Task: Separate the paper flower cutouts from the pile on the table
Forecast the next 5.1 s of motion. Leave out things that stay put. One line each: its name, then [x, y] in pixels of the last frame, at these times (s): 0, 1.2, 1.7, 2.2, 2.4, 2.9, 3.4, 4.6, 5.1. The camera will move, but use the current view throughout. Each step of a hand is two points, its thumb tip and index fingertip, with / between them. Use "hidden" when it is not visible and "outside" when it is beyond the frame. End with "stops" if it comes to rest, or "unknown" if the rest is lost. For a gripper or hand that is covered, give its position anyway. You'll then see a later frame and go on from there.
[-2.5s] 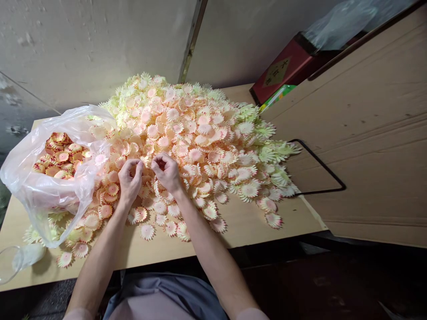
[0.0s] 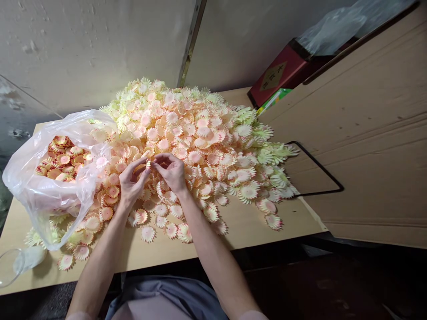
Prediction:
stack of red-tipped paper flower cutouts: [148, 164] [148, 164] [148, 165] [146, 163] [146, 164] [149, 164] [149, 165] [149, 165] [122, 166]
left hand: [149, 171]/[146, 161] [149, 169]/[146, 164] [149, 171]/[147, 166] [147, 168]/[145, 165] [146, 167]/[145, 166] [146, 167]/[147, 165] [147, 168]/[147, 166] [147, 169]/[150, 169] [120, 164]/[129, 167]
right hand: [152, 164]/[154, 160] [153, 166]/[155, 163] [153, 167]/[154, 164] [152, 167]/[154, 163] [149, 172]/[150, 165] [152, 167]/[154, 163] [152, 167]/[153, 163] [152, 168]/[155, 165] [147, 165]/[140, 161]

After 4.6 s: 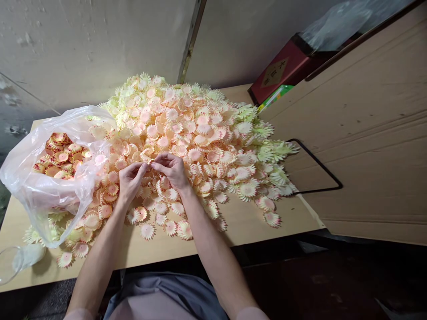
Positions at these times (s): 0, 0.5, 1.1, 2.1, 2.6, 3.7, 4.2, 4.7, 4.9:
stack of red-tipped paper flower cutouts: [148, 163] [121, 164] [133, 169] [142, 172] [132, 167] hidden hidden hidden hidden
left hand: [147, 166]/[149, 167] [118, 162]/[128, 164] [136, 165]/[142, 163] [142, 166]/[144, 170] [134, 163]/[137, 166] [137, 221]/[136, 205] [148, 211]/[146, 234] [144, 183]/[140, 181] [150, 205]/[141, 226]
right hand: [151, 165]/[154, 162] [147, 163]/[140, 158] [154, 160]/[154, 155] [164, 152]/[160, 157] [146, 167]/[147, 161] [165, 190]/[169, 196] [179, 170]/[174, 180] [154, 167]/[154, 182] [183, 149]/[177, 162]

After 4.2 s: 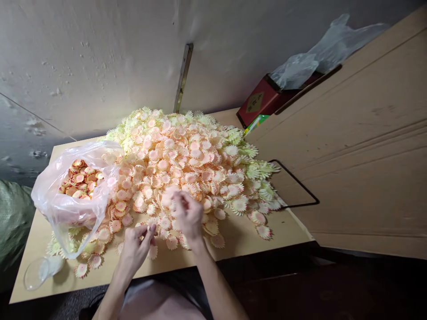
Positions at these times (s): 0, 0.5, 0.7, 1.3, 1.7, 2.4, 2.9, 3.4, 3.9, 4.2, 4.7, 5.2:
stack of red-tipped paper flower cutouts: hidden hidden hidden [134, 208] [132, 210] [127, 241] [141, 220] [138, 223] [166, 241] [200, 271] [214, 285] [209, 274]
left hand: [154, 226]/[153, 246] [150, 203]/[147, 201] [155, 221]/[149, 239] [133, 209]/[135, 204] [135, 204]/[136, 203] [131, 239]/[134, 238] [144, 228]/[143, 211] [140, 225]/[141, 214] [172, 248]/[168, 232] [206, 285]/[202, 264] [219, 302]/[217, 284] [214, 290]/[215, 283]
right hand: [178, 192]/[174, 200] [157, 192]/[158, 202] [180, 176]/[176, 185] [148, 209]/[140, 210] [159, 192]/[153, 189] [155, 211]/[154, 208] [148, 216]/[150, 211] [152, 213]/[149, 214] [144, 167]/[145, 170] [137, 167]/[136, 169] [139, 170]/[138, 171] [139, 173]/[140, 174]

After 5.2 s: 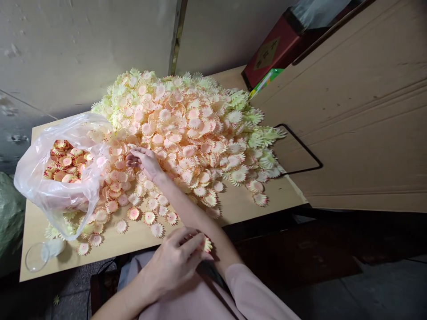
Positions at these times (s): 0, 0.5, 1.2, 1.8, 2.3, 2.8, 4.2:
stack of red-tipped paper flower cutouts: [207, 244] [218, 263] [164, 208] [146, 160] [140, 164] stops
left hand: [211, 259]/[212, 251] [223, 272]/[222, 263] [170, 216]/[168, 191] [150, 165]/[145, 154] [142, 167]/[140, 161] [145, 168]/[137, 156] [142, 169]/[137, 158]
right hand: [130, 151]/[131, 153] [130, 153]/[131, 154] [135, 151]/[135, 151] [151, 147]/[151, 147] [152, 152]/[150, 151] [149, 157]/[147, 155] [147, 163]/[148, 159]

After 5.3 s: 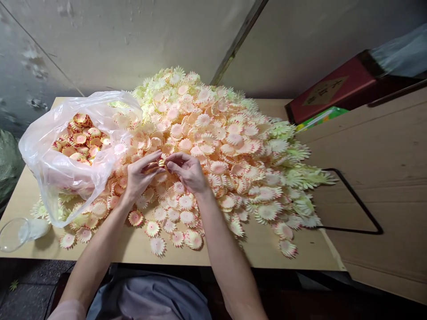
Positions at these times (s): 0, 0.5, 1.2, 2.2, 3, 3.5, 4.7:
stack of red-tipped paper flower cutouts: [162, 163] [164, 165] [165, 162] [163, 159] [164, 161] [163, 159] [182, 158]
left hand: [165, 172]/[162, 154] [167, 173]/[166, 157] [166, 170]/[160, 166] [154, 159]/[154, 161] [167, 173]/[161, 166] [161, 163]/[160, 163] [151, 171]/[148, 186]
right hand: [167, 165]/[168, 160] [167, 168]/[168, 161] [168, 169]/[171, 162] [171, 164]/[173, 162] [162, 167]/[169, 158] [164, 165]/[166, 162] [186, 157]/[190, 162]

